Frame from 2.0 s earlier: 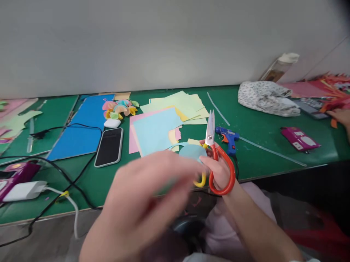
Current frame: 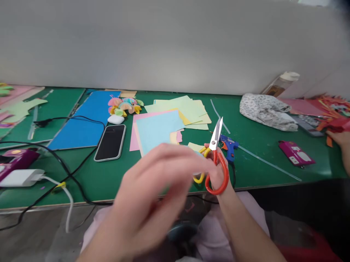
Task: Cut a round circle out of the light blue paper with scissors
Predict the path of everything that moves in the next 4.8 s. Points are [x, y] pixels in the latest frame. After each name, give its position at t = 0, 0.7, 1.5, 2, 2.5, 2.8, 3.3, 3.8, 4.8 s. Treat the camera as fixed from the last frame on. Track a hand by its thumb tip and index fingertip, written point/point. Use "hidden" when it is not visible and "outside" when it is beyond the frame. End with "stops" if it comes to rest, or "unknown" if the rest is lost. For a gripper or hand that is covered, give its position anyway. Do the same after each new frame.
red and yellow scissors: [213, 149] [211, 150] [200, 158] [203, 166] [204, 172] [205, 175] [203, 177] [203, 177] [201, 179]
light blue paper circle: hidden [188, 150] [180, 146] [177, 148] [183, 151] [182, 153] [183, 155] [183, 155] [177, 153]
left hand: [190, 173]/[187, 168] [191, 149]/[186, 156] [181, 142]/[175, 141] [176, 146]/[160, 120] [183, 147]/[168, 122] [182, 150]/[164, 122] [182, 151]/[167, 124] [183, 152]/[168, 124] [177, 148]/[159, 120]
right hand: [201, 157]/[203, 147] [198, 158]/[202, 148] [200, 184]/[191, 151] [193, 182]/[197, 154] unknown

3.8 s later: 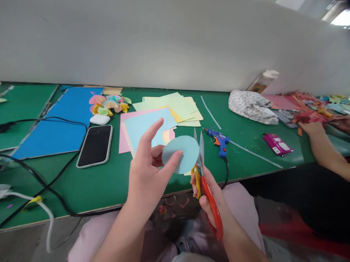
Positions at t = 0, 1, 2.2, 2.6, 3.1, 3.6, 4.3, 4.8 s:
red and yellow scissors: [201, 174] [200, 177] [195, 181] stops
light blue paper circle: [181, 154] [175, 152] [165, 151] [164, 151] [164, 151] [166, 156] stops
left hand: [181, 152]/[163, 123] [175, 147]/[153, 119] [166, 146]/[141, 116] [164, 145]/[139, 116] [171, 149]/[147, 115] [174, 155]/[154, 116] [175, 156]/[155, 118] [173, 154]/[153, 117]
right hand: [199, 195]/[190, 166] [202, 199]/[189, 168] [196, 205]/[183, 176] [190, 196]/[183, 175] [191, 210]/[181, 174] [206, 219]/[183, 172] [202, 214]/[183, 173] [201, 212]/[181, 175]

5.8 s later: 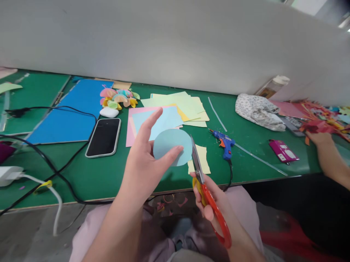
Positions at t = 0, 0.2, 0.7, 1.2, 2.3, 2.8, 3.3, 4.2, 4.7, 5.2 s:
red and yellow scissors: [201, 182] [200, 182] [201, 183] [201, 183] [206, 173] [215, 165] [222, 159] [217, 160] [220, 149] [223, 136]
light blue paper circle: [173, 147] [173, 147] [172, 146] [170, 145] [178, 143] [179, 137] [177, 131] [179, 133] [198, 144] [188, 141]
left hand: [181, 146]/[161, 111] [181, 146]/[161, 111] [181, 143]/[159, 110] [179, 142]/[152, 110] [183, 140]/[178, 130] [183, 136]/[175, 138] [179, 133]/[169, 135] [185, 135]/[180, 138] [204, 153]/[197, 160] [190, 139]/[187, 149]
right hand: [200, 210]/[188, 174] [193, 203]/[189, 175] [197, 203]/[188, 175] [191, 205]/[187, 177] [206, 181]/[196, 165] unknown

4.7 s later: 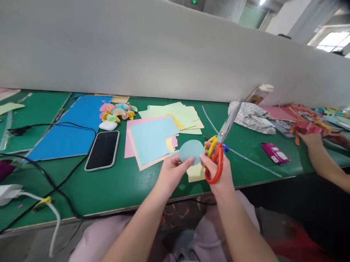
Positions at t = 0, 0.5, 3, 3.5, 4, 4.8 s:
red and yellow scissors: [211, 155] [213, 144] [188, 176] stops
light blue paper circle: [191, 152] [182, 149] [172, 147] [170, 147] [168, 145] [167, 143]
left hand: [197, 160]/[192, 166] [184, 148]/[182, 157] [178, 150]/[169, 143] [176, 150]/[165, 139] [174, 148]/[161, 136] [170, 146]/[156, 135]

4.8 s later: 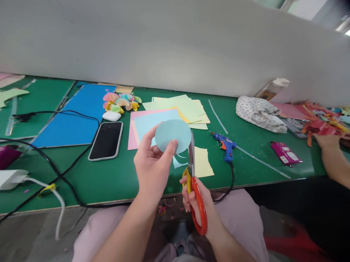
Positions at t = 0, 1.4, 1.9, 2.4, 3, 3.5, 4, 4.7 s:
left hand: [177, 140]/[162, 126] [175, 138]/[163, 129] [180, 143]/[169, 132] [179, 141]/[167, 130] [173, 138]/[160, 125] [183, 145]/[165, 122] [184, 147]/[163, 118] [180, 145]/[157, 117]

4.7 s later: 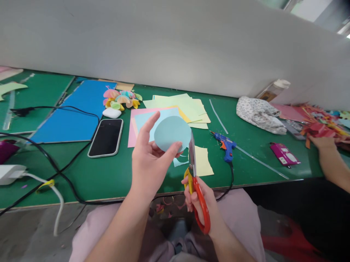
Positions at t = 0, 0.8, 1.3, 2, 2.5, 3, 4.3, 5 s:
light blue paper circle: [173, 134] [176, 135] [176, 135] [171, 134] [175, 137] [175, 134] [181, 135] [184, 137]
left hand: [182, 143]/[159, 114] [181, 145]/[160, 115] [181, 144]/[159, 114] [185, 144]/[155, 113] [187, 148]/[163, 113] [184, 145]/[159, 112] [185, 147]/[163, 114] [186, 149]/[169, 116]
right hand: [194, 189]/[182, 185] [195, 188]/[181, 180] [196, 189]/[183, 183] [192, 195]/[180, 185] [195, 190]/[180, 182] [195, 191]/[182, 186] [196, 188]/[184, 183] [198, 183]/[186, 181]

